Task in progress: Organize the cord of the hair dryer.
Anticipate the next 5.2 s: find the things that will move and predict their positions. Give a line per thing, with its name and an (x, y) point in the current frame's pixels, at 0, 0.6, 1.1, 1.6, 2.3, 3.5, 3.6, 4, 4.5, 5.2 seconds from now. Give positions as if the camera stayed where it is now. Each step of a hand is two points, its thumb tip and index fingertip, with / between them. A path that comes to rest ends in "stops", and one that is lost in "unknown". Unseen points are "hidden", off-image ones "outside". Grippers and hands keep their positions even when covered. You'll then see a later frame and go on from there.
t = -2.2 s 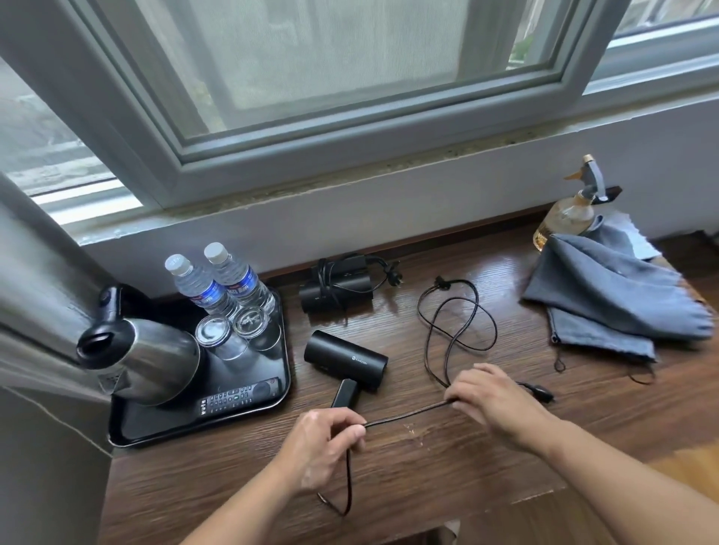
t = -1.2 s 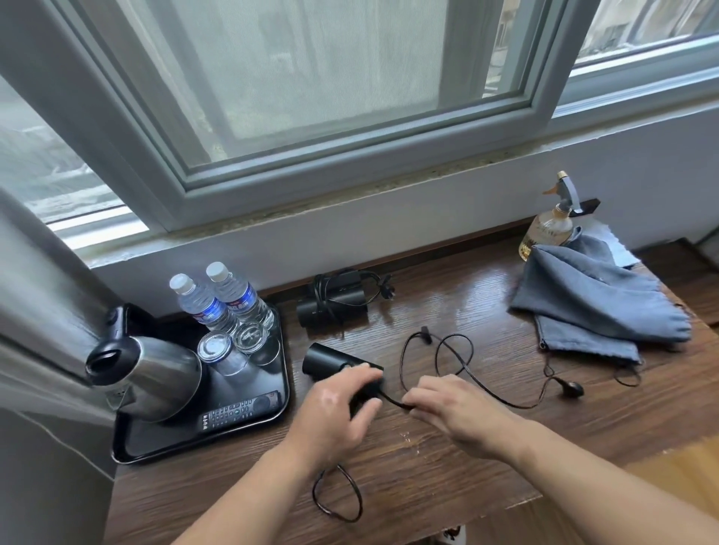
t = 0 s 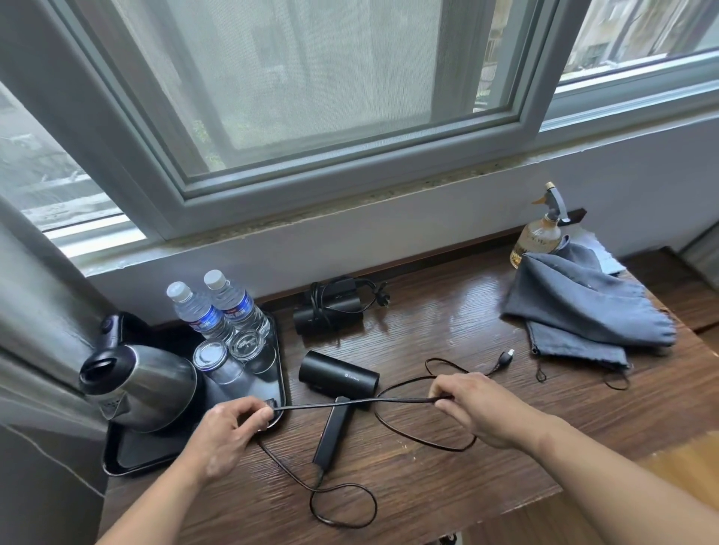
black hair dryer power cord: (354, 401) (390, 393) (385, 392) (397, 420) (403, 460) (409, 459) (413, 456) (415, 456) (413, 463) (403, 459)
left hand: (271, 413)/(272, 420) (399, 395)/(394, 390) (348, 395)/(355, 401) (335, 421)/(333, 429) (380, 456)/(387, 449) (391, 459)/(400, 451) (393, 459)/(402, 451) (401, 455)/(408, 449) (394, 469)/(403, 462) (380, 452)/(387, 447)
right hand: (434, 402)/(434, 400) (400, 393)/(397, 392) (449, 397)/(428, 366) (463, 378)/(463, 389) (441, 437)/(434, 435) (477, 400)/(476, 399) (469, 409)/(470, 406) (436, 417)/(432, 416) (430, 392)/(420, 421) (425, 450)/(422, 441)

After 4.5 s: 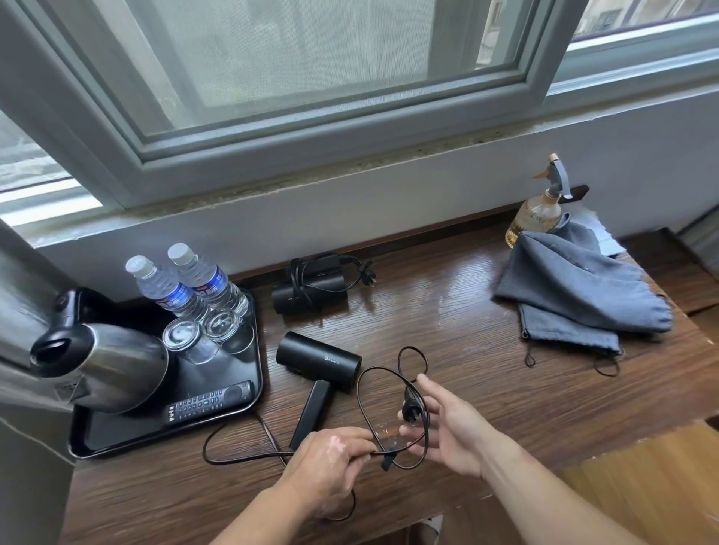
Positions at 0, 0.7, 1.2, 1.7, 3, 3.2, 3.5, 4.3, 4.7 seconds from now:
black hair dryer power cord: (391, 452) (382, 446) (383, 427) (377, 426) (377, 410) (374, 407) (395, 397) (364, 388) (357, 401)
left hand: (371, 458)/(381, 450) (358, 439)/(367, 432) (349, 424)/(358, 421) (331, 413)/(338, 409) (213, 382)/(224, 380) (234, 380)/(243, 383) (279, 380)/(285, 391) (304, 380)/(318, 379) (295, 392)/(301, 389)
right hand: (412, 379)/(401, 408) (405, 438)/(402, 428) (403, 431)/(412, 426) (421, 446)/(425, 409) (568, 381)/(565, 368) (559, 380)/(551, 371) (549, 378)/(536, 356) (394, 396)/(389, 374) (404, 383)/(399, 382)

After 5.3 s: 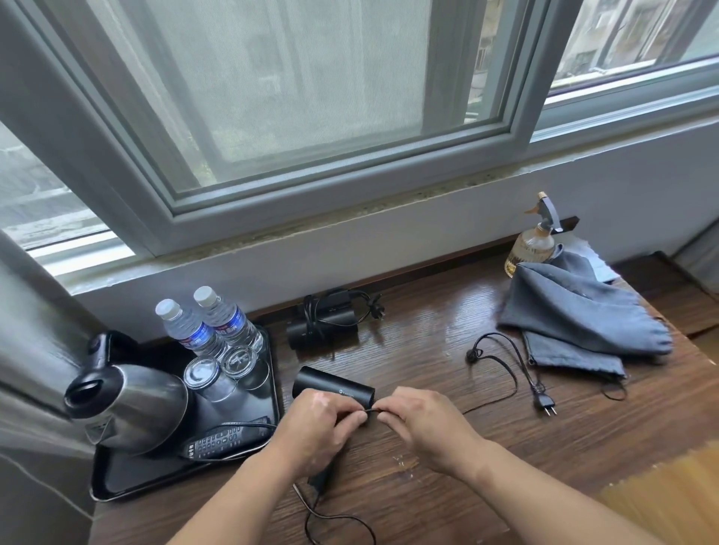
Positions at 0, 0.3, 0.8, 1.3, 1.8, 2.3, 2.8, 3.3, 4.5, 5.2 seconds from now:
black folding hair dryer: (334, 387) (334, 387) (334, 387) (334, 387) (334, 387) (334, 387) (334, 387) (334, 387) (352, 358) (268, 364)
black hair dryer power cord: (372, 411) (376, 418) (378, 400) (277, 418) (386, 390) (382, 422) (399, 390) (395, 412) (397, 425) (387, 401)
left hand: (366, 409)/(366, 409) (298, 412)/(295, 421) (303, 424)/(303, 405) (393, 390)/(386, 403) (300, 379)/(293, 399) (320, 413)/(326, 426) (388, 395)/(390, 414) (350, 383)/(352, 375) (347, 403)/(343, 367) (305, 374)/(283, 352)
right hand: (379, 414)/(372, 406) (429, 416)/(429, 414) (439, 396)/(436, 395) (393, 400)/(400, 406) (447, 401)/(458, 410) (440, 394)/(443, 402) (410, 395)/(411, 399) (442, 409)/(438, 408) (490, 418)/(475, 412) (420, 387)/(410, 364)

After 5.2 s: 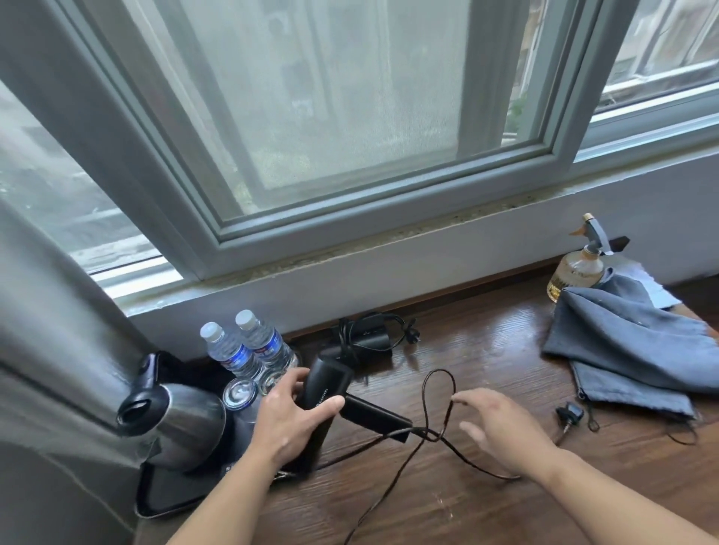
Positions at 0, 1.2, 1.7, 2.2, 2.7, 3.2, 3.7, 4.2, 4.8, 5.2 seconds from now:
black folding hair dryer: (320, 407) hidden (237, 393) (254, 394) (245, 419) (275, 497) outside (307, 515) (288, 474) (301, 487)
black hair dryer power cord: (427, 435) (435, 449) (450, 467) (444, 476) (434, 477) (453, 480) (421, 377) (420, 367) (445, 375) (462, 371)
left hand: (343, 403)/(320, 378) (325, 380)/(312, 360) (332, 365)/(318, 355) (326, 354)/(307, 341) (315, 383)/(303, 368) (331, 418)/(330, 399) (334, 437)/(327, 414) (326, 454)/(322, 423) (305, 455)/(296, 425) (308, 464)/(301, 437)
right hand: (460, 420)/(449, 395) (350, 372)/(367, 369) (358, 360)/(372, 372) (356, 352)/(361, 364) (378, 419)/(392, 354) (392, 437)/(404, 347) (406, 438)/(420, 348) (430, 379)/(430, 356) (519, 380)/(508, 378) (492, 390)/(486, 381)

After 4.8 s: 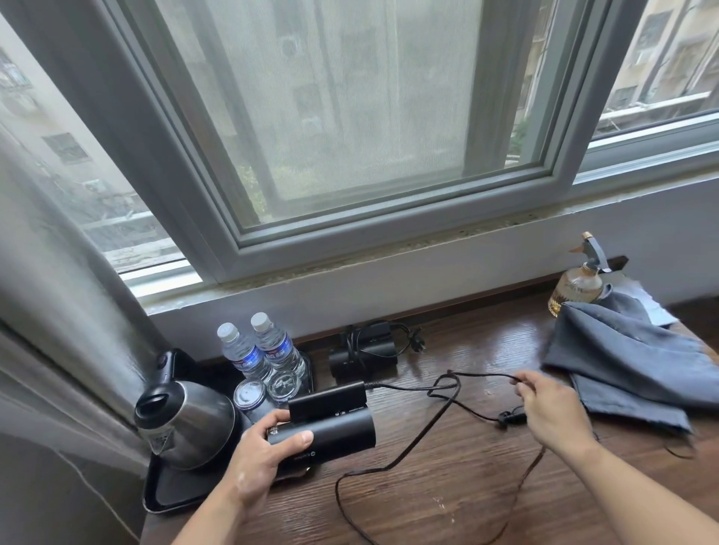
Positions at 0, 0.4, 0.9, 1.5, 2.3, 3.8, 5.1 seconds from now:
black folding hair dryer: (327, 427) (332, 441) (333, 454) (328, 446) (264, 459) (328, 498) (325, 495)
black hair dryer power cord: (449, 382) (465, 378) (442, 391) (439, 408) (479, 358) (441, 492) (464, 456)
left hand: (316, 449)/(306, 422) (319, 458)/(311, 434) (318, 467)/(311, 443) (312, 461)/(305, 436) (248, 490)/(244, 465) (316, 518)/(305, 486) (312, 519)/(302, 490)
right hand: (521, 388)/(510, 386) (495, 397)/(489, 389) (482, 370)/(474, 367) (451, 385)/(442, 381) (612, 312)/(603, 317) (416, 445)/(424, 442) (482, 400)/(493, 394)

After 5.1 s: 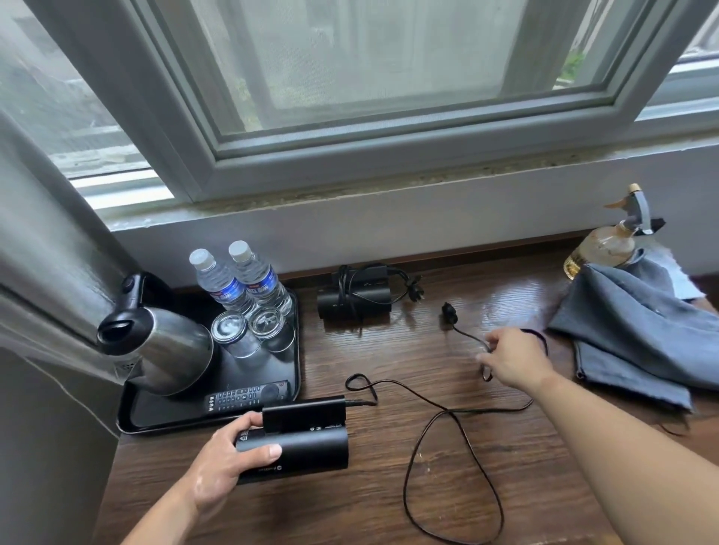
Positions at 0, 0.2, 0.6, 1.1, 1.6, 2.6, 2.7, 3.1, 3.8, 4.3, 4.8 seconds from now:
black folding hair dryer: (299, 440) (292, 437) (283, 438) (312, 409) (324, 398) (320, 391) (315, 388) (305, 374) (314, 402) (287, 459) (279, 454)
black hair dryer power cord: (449, 411) (452, 415) (442, 424) (415, 457) (448, 405) (438, 411) (440, 411) (328, 431) (357, 484) (390, 383) (385, 329)
left hand: (281, 466)/(277, 431) (273, 458)/(270, 426) (264, 456)/(266, 416) (293, 395)/(290, 404) (295, 395)/(292, 404) (297, 390)/(294, 395) (293, 392)/(291, 392) (272, 370)/(284, 368) (277, 411)/(300, 379) (248, 448)/(283, 409) (255, 454)/(255, 434)
right hand: (478, 358)/(490, 353) (437, 362)/(444, 335) (397, 368)/(400, 377) (341, 384)/(333, 385) (308, 460)/(296, 446) (314, 441)/(313, 422) (314, 444)/(312, 424) (337, 437)/(331, 439) (371, 432)/(391, 438) (406, 377)/(412, 369) (410, 308)/(424, 311)

